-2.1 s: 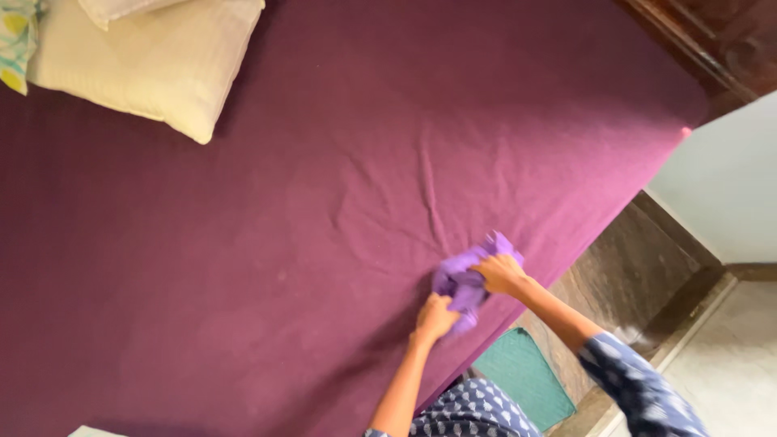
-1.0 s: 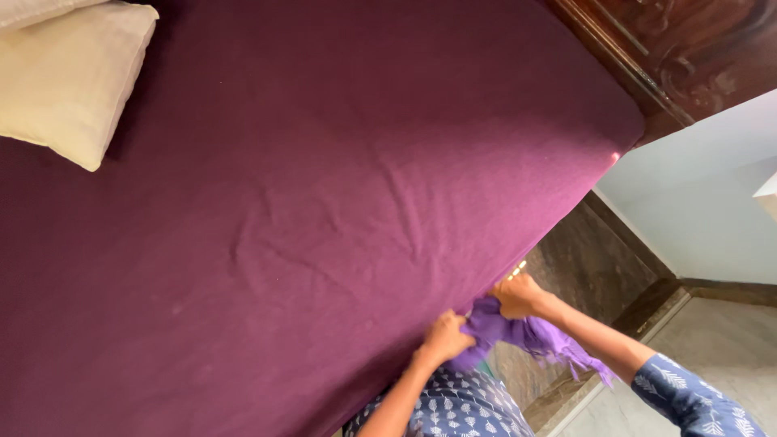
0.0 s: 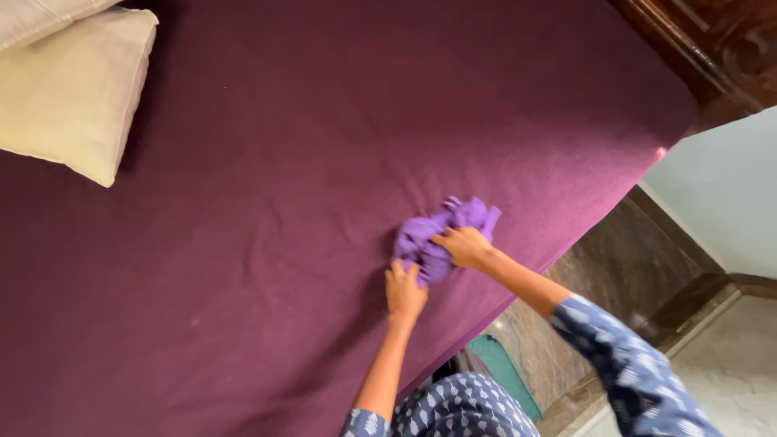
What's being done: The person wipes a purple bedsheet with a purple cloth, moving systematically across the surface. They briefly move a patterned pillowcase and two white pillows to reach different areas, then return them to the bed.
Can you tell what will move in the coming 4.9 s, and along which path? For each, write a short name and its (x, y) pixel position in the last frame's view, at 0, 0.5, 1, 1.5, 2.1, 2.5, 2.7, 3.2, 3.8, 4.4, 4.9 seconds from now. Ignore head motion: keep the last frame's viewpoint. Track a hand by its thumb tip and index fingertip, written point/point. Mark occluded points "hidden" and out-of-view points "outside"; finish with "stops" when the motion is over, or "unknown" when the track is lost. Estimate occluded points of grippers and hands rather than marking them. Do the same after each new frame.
purple cloth: (439, 239) (460, 268) (513, 324) (303, 216) (342, 118) (432, 107) (253, 67) (358, 75) (400, 87) (378, 62) (463, 106)
left hand: (423, 288)/(418, 270) (439, 308)/(429, 294) (495, 347)/(487, 326) (301, 260)/(286, 248) (350, 163)/(343, 152) (400, 134)/(392, 122) (267, 119)/(245, 98) (341, 99)/(331, 87) (395, 132)/(391, 120) (372, 113)/(366, 97) (442, 138)/(435, 123)
right hand: (456, 258)/(436, 242) (478, 270)/(456, 260) (530, 308)/(513, 303) (332, 216)/(297, 212) (365, 120)/(350, 115) (440, 93)/(416, 87) (288, 63)/(251, 48) (358, 50)/(343, 52) (419, 92)/(403, 93) (401, 66)/(382, 60) (484, 93)/(463, 89)

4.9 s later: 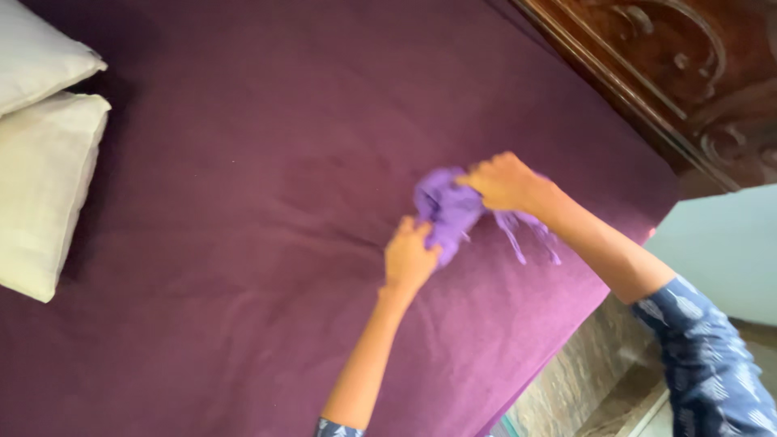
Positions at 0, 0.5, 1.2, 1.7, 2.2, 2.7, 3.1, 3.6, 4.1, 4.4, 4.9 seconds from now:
purple cloth: (459, 209) (417, 214) (428, 208) (532, 330) (540, 369) (516, 318) (567, 384) (546, 256) (647, 350) (596, 283) (663, 390)
left hand: (435, 247)/(428, 227) (399, 260)/(395, 245) (405, 252)/(399, 235) (499, 357)/(494, 340) (508, 406)/(505, 391) (493, 359)/(487, 344) (551, 414)/(541, 393) (530, 299)/(522, 266) (631, 378)/(616, 355) (573, 319)/(562, 299) (631, 400)/(617, 377)
right hand: (484, 196)/(459, 188) (433, 225)/(418, 216) (442, 223)/(427, 206) (561, 320)/(534, 298) (554, 379)/(537, 360) (548, 330)/(534, 309) (591, 379)/(566, 356) (561, 271)/(536, 242) (653, 333)/(617, 323) (620, 283)/(591, 268) (661, 356)/(629, 339)

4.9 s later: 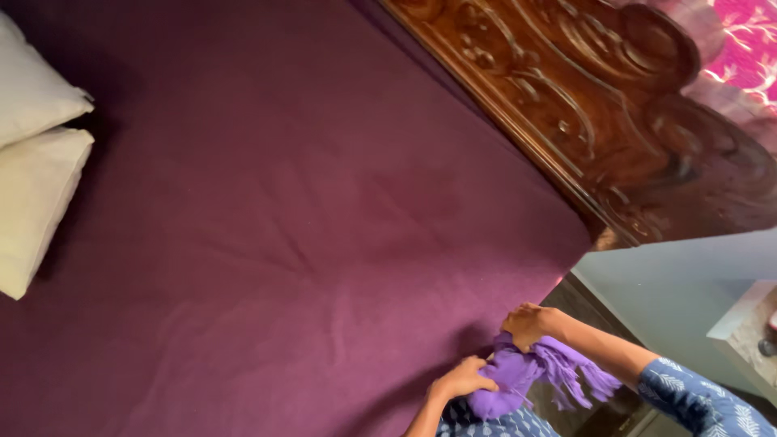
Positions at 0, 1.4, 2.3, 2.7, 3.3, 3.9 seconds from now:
purple cloth: (524, 373) (274, 160) (396, 115) (328, 64) (334, 35) (428, 133)
left hand: (492, 380)/(489, 362) (290, 208)/(271, 198) (376, 140)/(375, 124) (324, 113)/(318, 91) (317, 93)/(314, 69) (388, 158)/(389, 140)
right hand: (525, 342)/(505, 329) (296, 151)/(260, 149) (413, 98)/(390, 87) (351, 62)/(330, 53) (366, 41)/(342, 21) (441, 114)/(420, 95)

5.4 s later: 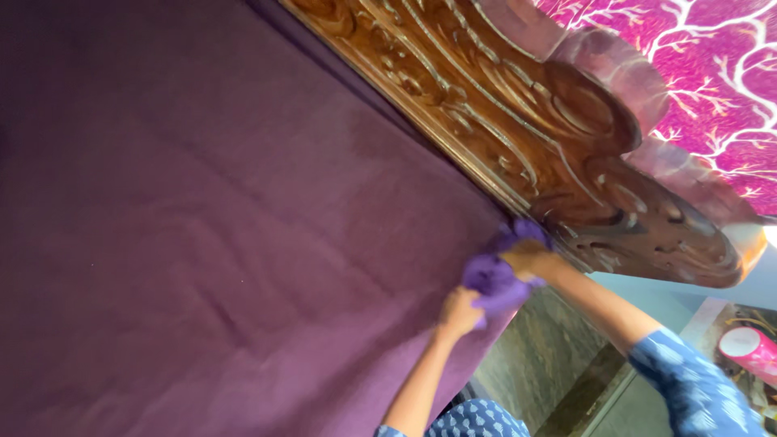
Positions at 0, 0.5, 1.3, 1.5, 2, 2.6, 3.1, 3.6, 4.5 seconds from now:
purple cloth: (501, 274) (442, 252) (445, 297) (493, 370) (305, 243) (418, 276) (468, 330) (449, 372) outside
left hand: (480, 306)/(478, 295) (433, 295)/(430, 278) (425, 339)/(426, 326) (465, 377)/(468, 359) (296, 287)/(287, 268) (400, 315)/(399, 307) (436, 363)/(437, 349) (426, 406)/(427, 392) outside
right hand: (509, 264)/(494, 255) (474, 256)/(454, 240) (466, 307)/(446, 293) (507, 339)/(488, 327) (337, 242)/(313, 231) (435, 282)/(417, 270) (488, 327)/(466, 306) (470, 369)/(446, 350) outside

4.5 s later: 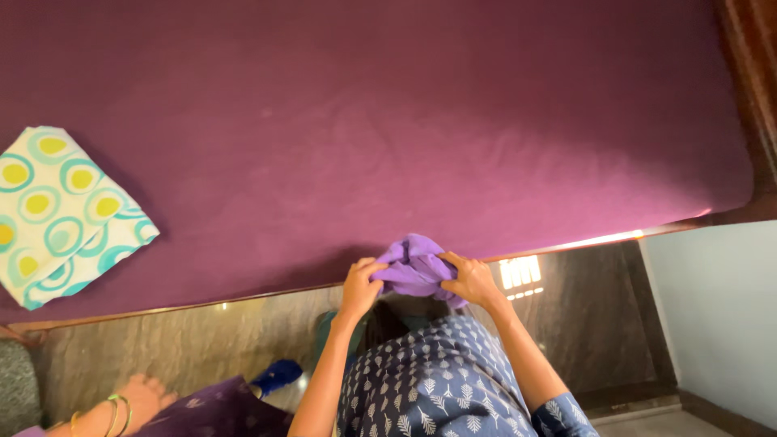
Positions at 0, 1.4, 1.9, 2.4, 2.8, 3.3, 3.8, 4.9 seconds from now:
purple cloth: (416, 268) (328, 240) (360, 266) (278, 213) (341, 267) (291, 205) (313, 302) (290, 227)
left hand: (379, 281)/(385, 266) (292, 245)/(276, 238) (326, 261)/(331, 246) (247, 230)/(243, 214) (308, 292)/(311, 276) (260, 224)/(254, 211) (276, 315)/(276, 305) (258, 256)/(259, 256)
right hand: (444, 283)/(439, 254) (340, 258)/(322, 231) (375, 249)/(375, 243) (297, 219)/(283, 203) (353, 271)/(340, 259) (313, 215)/(303, 192) (321, 303)/(307, 294) (309, 245)/(306, 229)

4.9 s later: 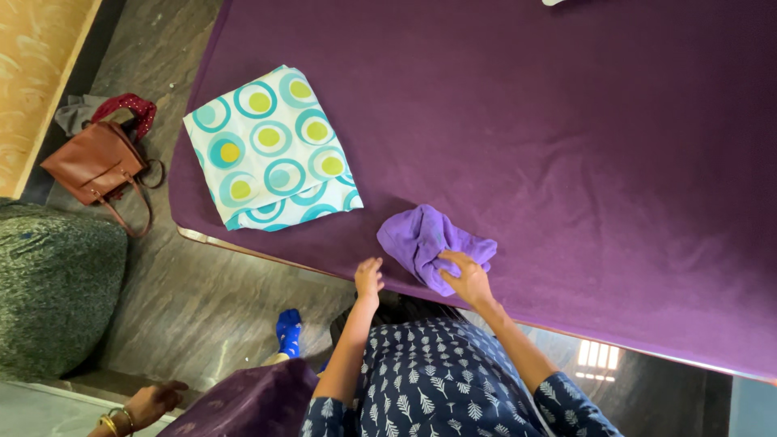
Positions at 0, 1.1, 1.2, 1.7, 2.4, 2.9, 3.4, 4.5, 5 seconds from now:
purple cloth: (429, 246) (437, 263) (433, 264) (400, 277) (360, 269) (318, 250) (300, 214) (200, 114) (201, 68)
left hand: (381, 256)/(376, 252) (417, 246)/(416, 246) (419, 250)/(414, 248) (383, 263)/(385, 254) (342, 260)/(351, 250) (292, 254)/(302, 243) (261, 224)/(269, 216) (162, 110)/(183, 114) (170, 38)/(190, 54)
right hand: (441, 273)/(442, 255) (423, 256)/(438, 240) (421, 265)/(434, 245) (390, 296)/(398, 253) (358, 289)/(367, 251) (330, 239)/(333, 224) (321, 182)/(326, 168) (229, 85)/(243, 79) (241, 58)/(253, 57)

